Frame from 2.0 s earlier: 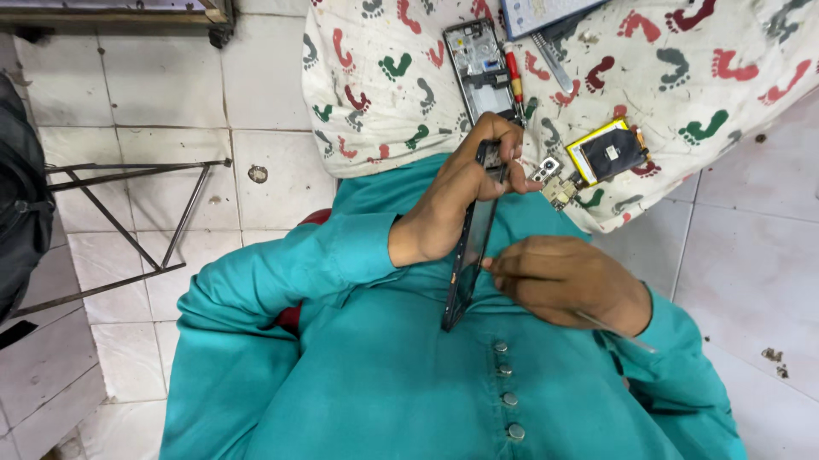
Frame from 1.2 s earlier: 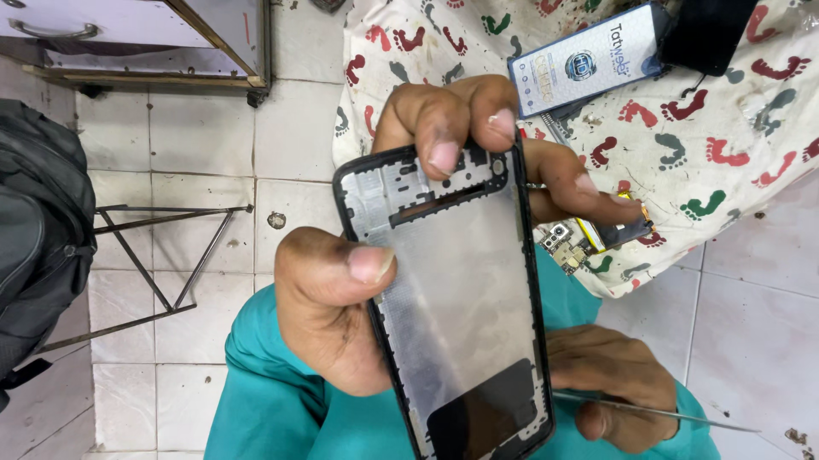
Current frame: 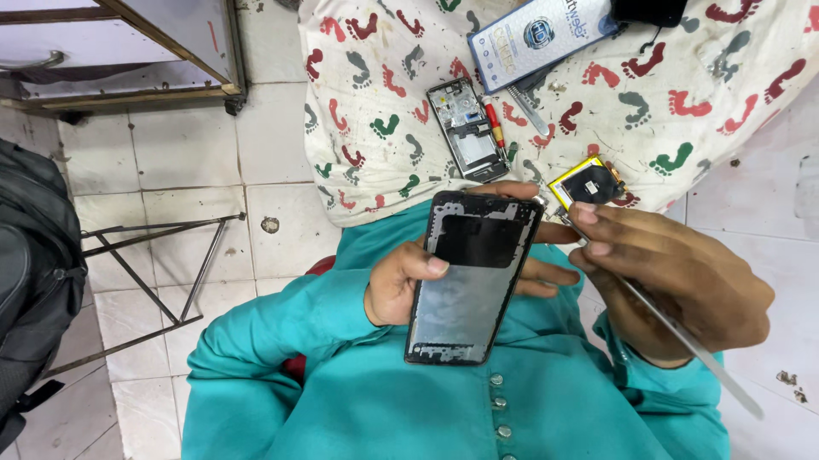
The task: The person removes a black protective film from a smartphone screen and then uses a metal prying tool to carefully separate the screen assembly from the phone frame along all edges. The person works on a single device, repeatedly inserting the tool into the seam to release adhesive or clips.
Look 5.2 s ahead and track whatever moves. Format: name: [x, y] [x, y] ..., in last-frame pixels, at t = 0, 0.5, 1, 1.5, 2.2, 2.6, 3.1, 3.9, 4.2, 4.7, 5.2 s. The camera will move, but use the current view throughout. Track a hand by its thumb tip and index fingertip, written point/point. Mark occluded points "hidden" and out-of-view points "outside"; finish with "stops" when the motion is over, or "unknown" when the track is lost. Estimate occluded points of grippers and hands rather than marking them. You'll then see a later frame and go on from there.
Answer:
black smartphone frame with silver inner plate: [468, 277] [470, 300] [471, 300] [476, 299] [478, 299] [483, 298] [482, 295] [480, 290] [482, 294] [477, 293] [466, 260]
thin metal prying tool: [659, 313] [627, 327] [627, 318] [671, 297] [670, 317] [677, 302] [653, 282] [711, 298] [593, 301] [538, 285] [647, 234]
left hand: [438, 263]/[534, 190] [435, 287]/[520, 214] [439, 285]/[523, 220] [448, 286]/[533, 225] [449, 288]/[531, 227] [454, 286]/[533, 227] [454, 279]/[532, 223] [461, 275]/[531, 202] [466, 278]/[526, 198] [464, 284]/[528, 195] [444, 231]/[502, 151]
right hand: [571, 244]/[604, 232] [540, 259]/[572, 254] [542, 253]/[569, 256] [547, 258]/[570, 251] [559, 271]/[583, 263] [553, 261]/[573, 253] [558, 250]/[587, 250] [671, 268]/[601, 228] [538, 232]/[558, 208] [534, 226]/[556, 212] [627, 171]/[575, 160]

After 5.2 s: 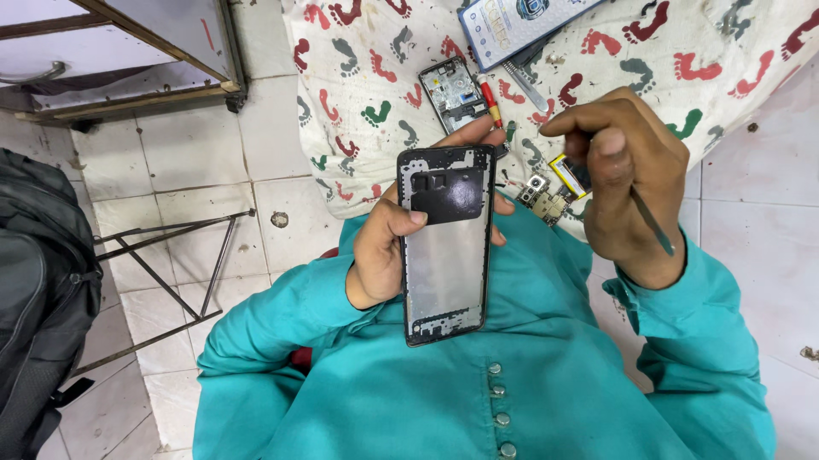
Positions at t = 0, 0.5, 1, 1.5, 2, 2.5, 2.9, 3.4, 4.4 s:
black smartphone frame with silver inner plate: [447, 244] [441, 238] [437, 238] [440, 243] [443, 251] [455, 259] [464, 258] [462, 260] [445, 252]
thin metal prying tool: [640, 207] [605, 215] [576, 212] [597, 217] [632, 189] [612, 257] [604, 257] [595, 242] [585, 233]
left hand: [417, 215]/[483, 123] [418, 229]/[463, 122] [413, 231]/[458, 121] [412, 236]/[470, 135] [416, 242]/[484, 151] [437, 268]/[483, 168] [453, 261]/[490, 168] [447, 252]/[489, 162] [424, 239]/[458, 154]
right hand: [611, 138]/[562, 129] [528, 189]/[527, 161] [499, 175]/[499, 151] [504, 174]/[519, 176] [520, 176]/[538, 175] [513, 201]/[534, 203] [520, 203]/[533, 207] [523, 221]/[529, 216] [502, 229]/[506, 223]

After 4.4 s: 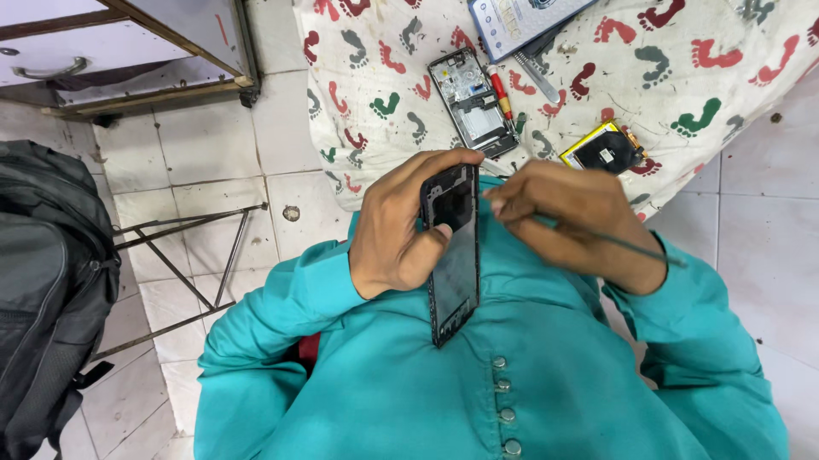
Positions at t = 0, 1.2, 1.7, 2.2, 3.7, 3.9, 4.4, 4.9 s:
black smartphone frame with silver inner plate: [452, 253] [485, 219] [438, 126] [368, 139] [435, 143] [461, 157] [463, 141] [470, 155]
thin metal prying tool: [591, 233] [569, 270] [585, 261] [575, 281] [593, 298] [597, 275] [556, 301] [621, 248]
left hand: [431, 240]/[463, 157] [469, 268]/[521, 213] [413, 166]/[491, 101] [390, 230]/[448, 40] [407, 235]/[480, 60] [419, 242]/[503, 74] [420, 230]/[514, 74] [421, 239]/[513, 87]
right hand: [509, 229]/[512, 224] [516, 278]/[507, 274] [500, 228]/[514, 216] [489, 237]/[501, 233] [491, 203]/[496, 206] [507, 184]/[520, 193] [491, 195]/[493, 208] [526, 140]/[535, 146]

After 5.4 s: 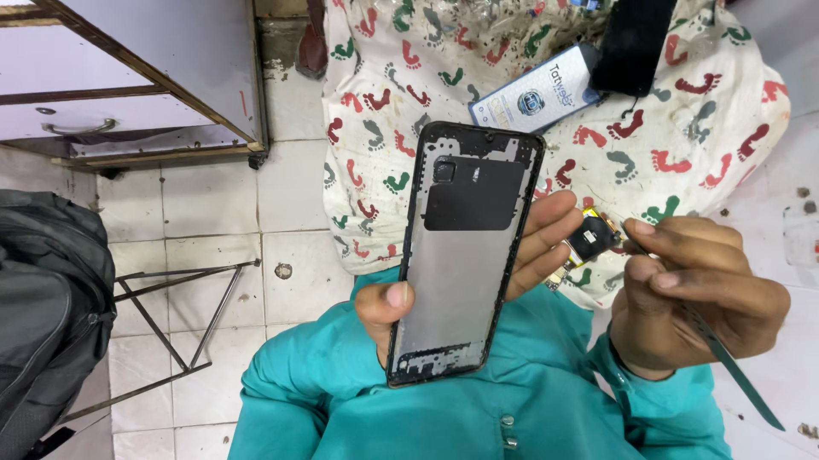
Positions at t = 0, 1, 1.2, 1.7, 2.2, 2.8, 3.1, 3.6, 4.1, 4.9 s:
black smartphone frame with silver inner plate: [461, 253] [456, 226] [472, 223] [492, 220] [494, 219] [487, 215] [486, 204] [470, 192] [471, 199] [453, 218]
thin metal prying tool: [701, 327] [582, 346] [585, 346] [580, 359] [621, 300] [580, 319] [545, 365] [546, 348] [555, 329] [568, 345]
left hand: [410, 293]/[537, 186] [441, 275]/[499, 166] [466, 264]/[500, 152] [484, 246]/[527, 171] [478, 250]/[528, 190] [474, 230]/[529, 196] [471, 236]/[519, 187] [457, 222]/[498, 168] [457, 247]/[493, 162] [426, 296]/[492, 173]
right hand: [626, 251]/[679, 268] [499, 309]/[523, 294] [495, 303]/[518, 293] [517, 291]/[509, 286] [524, 248]/[526, 252] [518, 258]/[525, 267] [488, 306]/[492, 309] [472, 311]/[472, 312] [490, 307]/[505, 305] [505, 317]/[529, 309]

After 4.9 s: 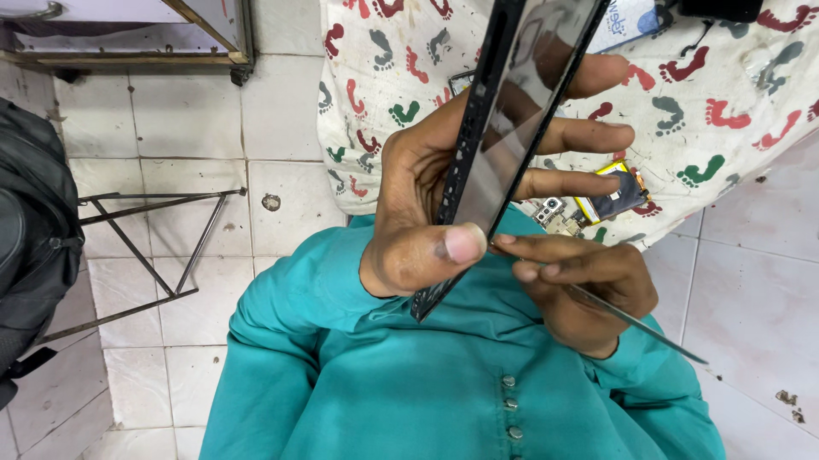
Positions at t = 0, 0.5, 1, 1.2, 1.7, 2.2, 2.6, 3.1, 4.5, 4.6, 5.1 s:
black smartphone frame with silver inner plate: [505, 134] [502, 141] [498, 142] [509, 146] [502, 149] [562, 230] [464, 132] [481, 139] [522, 221] [522, 222] [518, 250]
thin metal prying tool: [599, 302] [602, 302] [601, 301] [593, 315] [609, 255] [629, 213] [594, 293] [580, 294] [788, 230] outside outside
left hand: [465, 242]/[560, 75] [479, 233]/[555, 75] [488, 226]/[548, 74] [489, 235]/[555, 75] [481, 292]/[548, 139] [485, 374]/[557, 114] [476, 243]/[498, 84] [479, 222]/[522, 57] [448, 240]/[602, 198] [440, 232]/[598, 206] [419, 250]/[598, 288]
right hand: [527, 265]/[559, 258] [529, 270]/[570, 265] [520, 265]/[552, 257] [516, 265]/[550, 259] [516, 234]/[553, 232] [518, 228]/[528, 196] [504, 238]/[522, 239] [506, 220]/[537, 226] [634, 189]/[693, 186] [665, 199]/[743, 192] [747, 221]/outside

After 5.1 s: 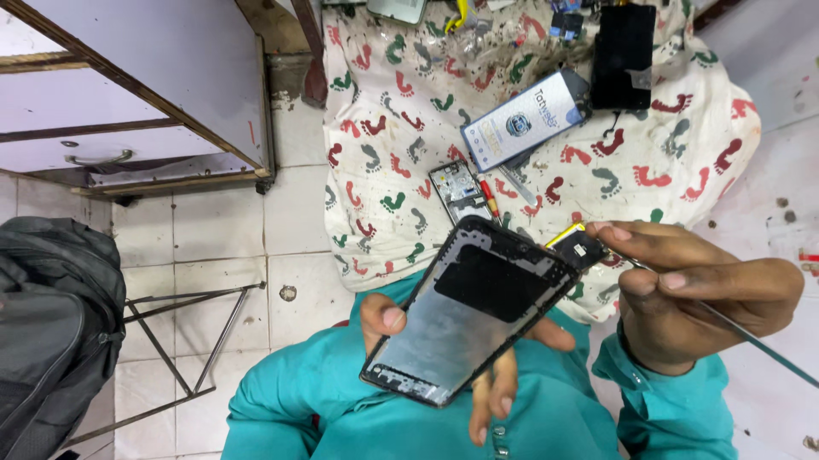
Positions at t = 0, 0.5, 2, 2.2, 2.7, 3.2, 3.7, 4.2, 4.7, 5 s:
black smartphone frame with silver inner plate: [468, 310] [482, 352] [488, 296] [482, 295] [486, 297] [486, 294] [485, 294] [483, 290] [492, 295] [493, 297]
thin metal prying tool: [717, 313] [741, 356] [656, 284] [680, 290] [666, 283] [671, 294] [669, 310] [624, 306] [668, 293] [678, 290]
left hand: [389, 315]/[542, 338] [414, 339]/[555, 322] [452, 296]/[539, 273] [450, 297]/[537, 274] [450, 298]/[538, 279] [448, 295]/[538, 278] [450, 297]/[534, 277] [458, 294]/[533, 271] [463, 301]/[542, 282] [466, 302]/[528, 296]
right hand: [635, 273]/[686, 265] [659, 316]/[728, 301] [554, 242]/[595, 248] [560, 250]/[599, 253] [558, 255]/[597, 255] [561, 251]/[598, 252] [557, 256]/[598, 262] [537, 242]/[564, 244] [559, 244]/[598, 247] [567, 253]/[606, 256]

